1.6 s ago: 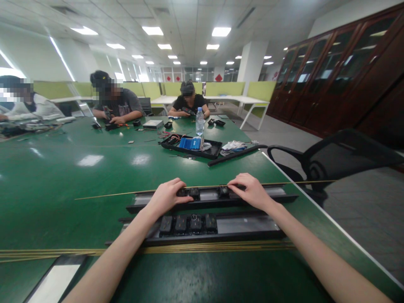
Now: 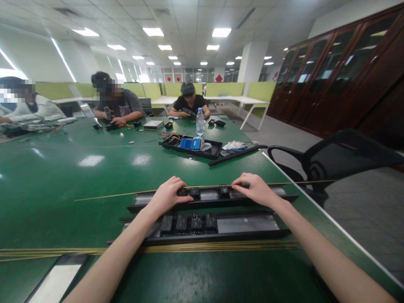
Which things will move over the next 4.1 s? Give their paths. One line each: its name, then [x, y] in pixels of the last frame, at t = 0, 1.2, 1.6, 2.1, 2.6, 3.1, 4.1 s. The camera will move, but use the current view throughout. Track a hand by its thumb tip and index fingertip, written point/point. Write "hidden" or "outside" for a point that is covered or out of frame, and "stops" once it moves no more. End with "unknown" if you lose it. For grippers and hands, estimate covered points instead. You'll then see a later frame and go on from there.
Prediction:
right hand: [234, 186]/[233, 187] [239, 185]/[238, 187] [241, 185]/[240, 187] [243, 186]/[242, 188] [247, 186]/[247, 188] [248, 185]/[249, 189] [256, 186]/[257, 188]

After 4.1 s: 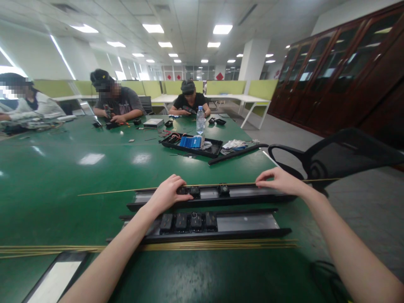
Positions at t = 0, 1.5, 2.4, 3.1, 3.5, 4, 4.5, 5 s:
right hand: [256, 184]/[257, 186] [265, 184]/[265, 186] [270, 183]/[270, 185] [274, 182]/[274, 185] [279, 183]/[279, 184] [283, 182]/[283, 184] [286, 182]/[285, 183] [291, 181]/[289, 182]

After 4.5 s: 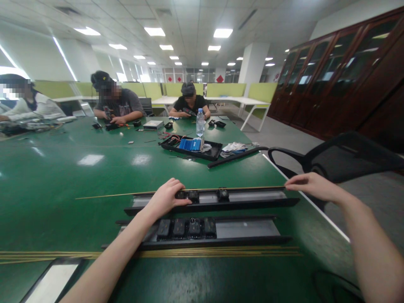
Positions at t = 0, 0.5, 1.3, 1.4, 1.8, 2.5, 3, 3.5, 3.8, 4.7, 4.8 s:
left hand: [191, 202]/[184, 194] [191, 202]/[184, 194] [192, 202]/[184, 194] [192, 202]/[184, 193] [191, 202]/[184, 194] [191, 202]/[184, 193] [190, 202]/[184, 193] [186, 200]/[183, 193] [183, 202]/[184, 193] [184, 209]/[183, 190] [184, 210]/[183, 191]

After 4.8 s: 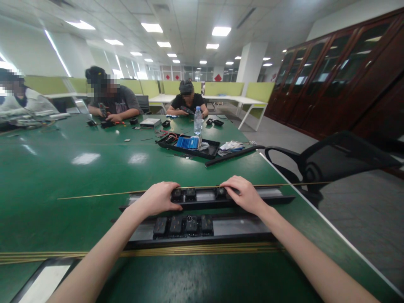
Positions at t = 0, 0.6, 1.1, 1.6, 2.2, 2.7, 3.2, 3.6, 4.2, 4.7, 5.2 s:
right hand: [227, 187]/[221, 188] [227, 186]/[223, 187] [227, 186]/[227, 189] [229, 186]/[228, 188] [234, 186]/[232, 189] [237, 186]/[237, 189] [239, 186]/[239, 189] [241, 186]/[242, 189] [247, 187]/[248, 190] [250, 186]/[251, 190] [253, 186]/[255, 190]

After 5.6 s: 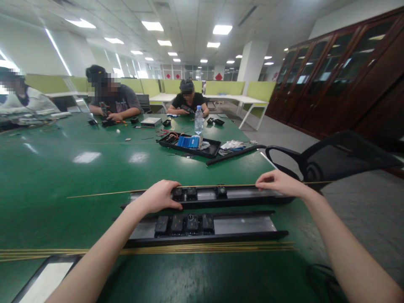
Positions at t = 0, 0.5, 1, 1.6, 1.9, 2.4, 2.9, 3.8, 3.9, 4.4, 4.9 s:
right hand: [256, 185]/[258, 189] [261, 186]/[262, 189] [267, 186]/[267, 188] [267, 183]/[265, 184] [250, 179]/[244, 176] [228, 187]/[223, 188] [229, 187]/[220, 186] [229, 187]/[220, 185] [229, 186]/[221, 185] stops

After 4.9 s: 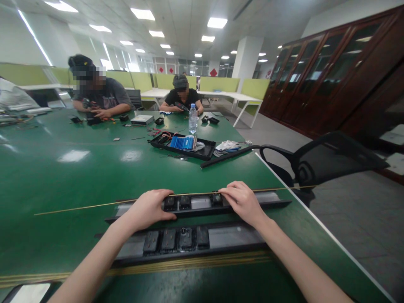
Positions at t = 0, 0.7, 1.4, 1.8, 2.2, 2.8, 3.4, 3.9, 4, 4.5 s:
right hand: [225, 194]/[219, 193] [225, 194]/[220, 193] [225, 195]/[220, 195] [224, 195]/[220, 196] [224, 196]/[220, 196] [224, 195]/[220, 196] [225, 194]/[223, 195] [226, 194]/[225, 195] [226, 194]/[225, 195] [231, 193]/[229, 195]

